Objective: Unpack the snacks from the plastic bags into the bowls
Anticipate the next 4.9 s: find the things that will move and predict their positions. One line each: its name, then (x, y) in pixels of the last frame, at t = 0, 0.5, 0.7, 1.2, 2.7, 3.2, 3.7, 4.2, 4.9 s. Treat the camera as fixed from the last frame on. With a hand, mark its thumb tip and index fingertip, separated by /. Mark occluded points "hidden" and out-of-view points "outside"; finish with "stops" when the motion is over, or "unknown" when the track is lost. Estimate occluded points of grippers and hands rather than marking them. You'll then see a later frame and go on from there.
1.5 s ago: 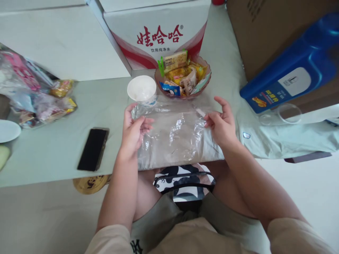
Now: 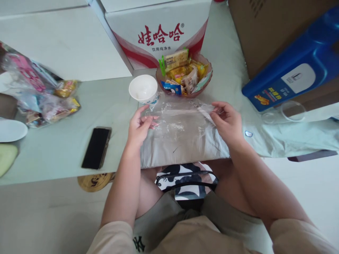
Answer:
clear plastic bag: (180, 119) (180, 115) (178, 125) (177, 153) (178, 129) (180, 117) (181, 136) (176, 128) (177, 130)
left hand: (153, 115)/(150, 109) (149, 118)/(146, 121) (141, 116)/(140, 122) (171, 128)/(166, 132) (169, 127)/(165, 120) (169, 129)/(168, 130) (168, 118)/(165, 125) (170, 124)/(165, 121) (159, 117)/(161, 123)
right hand: (210, 113)/(210, 105) (213, 111)/(214, 113) (213, 119)/(215, 121) (186, 139)/(180, 131) (189, 125)/(186, 119) (191, 127)/(189, 126) (186, 128)/(188, 118) (184, 126)/(188, 123) (195, 117)/(193, 126)

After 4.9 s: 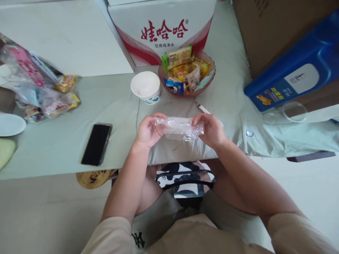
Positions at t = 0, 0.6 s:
clear plastic bag: (179, 127) (182, 119)
left hand: (161, 114)/(162, 120) (170, 120)/(163, 114)
right hand: (198, 115)/(195, 124) (187, 122)/(194, 124)

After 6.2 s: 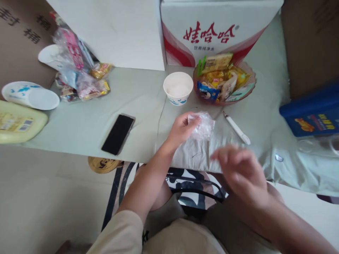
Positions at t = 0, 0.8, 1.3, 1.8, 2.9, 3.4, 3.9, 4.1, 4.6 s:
clear plastic bag: (202, 126) (175, 95) hidden hidden hidden hidden hidden hidden hidden
clear plastic bag: (69, 75) (69, 75) (68, 80) (47, 99) (200, 111) (195, 104) (199, 125) (194, 130) (191, 128)
blue snack packets: (69, 77) (69, 77) (66, 81) (42, 99) (201, 112) (196, 105) (203, 130) (202, 138) (204, 134)
white utility knife: (237, 128) (237, 128) hidden hidden (232, 122) (215, 130) (232, 124) stops
left hand: (204, 118)/(201, 122) (173, 121)/(172, 124) unknown
right hand: (221, 175)/(221, 162) (162, 90)/(168, 94) (67, 93)/(66, 76) (56, 107)/(58, 111) (234, 127)/(234, 124) (220, 133)/(219, 142) (213, 137)/(212, 125) (214, 137)/(208, 131) (217, 136)/(208, 133)

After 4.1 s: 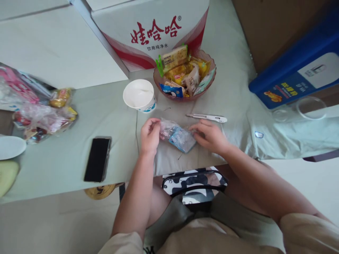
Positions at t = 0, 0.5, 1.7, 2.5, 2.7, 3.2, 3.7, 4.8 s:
clear plastic bag: (174, 134) (170, 133) (177, 150) (172, 146) (172, 144) (171, 139) (166, 146) (174, 166)
blue snack packets: (182, 140) (184, 135) (189, 133) (184, 133) (182, 131) (214, 115) (202, 70) (199, 77)
left hand: (161, 123)/(159, 121) (149, 128)/(149, 128) (161, 142)/(165, 150) (166, 120)/(162, 126) (165, 118)/(157, 124) (157, 115)/(153, 121) (160, 121)/(157, 126) (167, 138)/(167, 142)
right hand: (193, 136)/(186, 131) (196, 134)/(188, 133) (197, 146)/(205, 152) (186, 146)/(183, 126) (189, 140)/(182, 125) (210, 122)/(203, 113) (208, 74)/(199, 64) (183, 150)/(182, 135)

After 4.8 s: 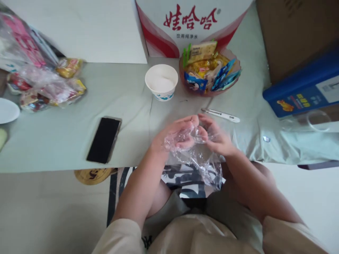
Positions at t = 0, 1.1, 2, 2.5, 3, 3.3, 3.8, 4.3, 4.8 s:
clear plastic bag: (193, 152) (199, 128) (206, 134) (201, 154) (193, 127) (200, 121) (196, 125) stops
left hand: (198, 120)/(190, 127) (172, 113)/(165, 106) (164, 103)/(157, 116) (193, 124)/(186, 124) (171, 100)/(176, 101) (186, 108)/(191, 111) (197, 121)/(188, 116) (195, 121)/(173, 95) (195, 126)/(188, 115)
right hand: (200, 139)/(198, 125) (231, 116)/(238, 101) (247, 119)/(240, 136) (198, 144)/(197, 142) (209, 116)/(206, 124) (217, 110)/(213, 118) (209, 116)/(202, 117) (213, 120)/(208, 115) (209, 123)/(202, 116)

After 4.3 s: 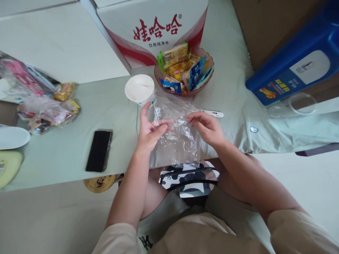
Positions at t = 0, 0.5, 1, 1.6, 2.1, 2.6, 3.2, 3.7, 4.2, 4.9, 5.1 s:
clear plastic bag: (176, 128) (176, 130) (177, 130) (175, 130) (181, 141) (177, 131) (176, 131) (178, 122) (179, 130) (180, 129) (173, 124)
left hand: (169, 125)/(152, 103) (174, 129)/(169, 120) (172, 127)/(169, 120) (171, 128)/(167, 133) (168, 124)/(160, 131) (173, 128)/(169, 124) (163, 125)/(160, 123) (165, 122)/(163, 119) (182, 131)/(181, 131) (180, 128)/(175, 127) (170, 124)/(161, 123)
right hand: (191, 121)/(187, 117) (189, 125)/(183, 118) (189, 124)/(186, 124) (188, 126)/(186, 126) (186, 123)/(187, 122) (188, 120)/(190, 118) (192, 122)/(189, 122) (188, 126)/(190, 120) (181, 132)/(183, 131) (183, 130)/(186, 125) (185, 126)/(185, 127)

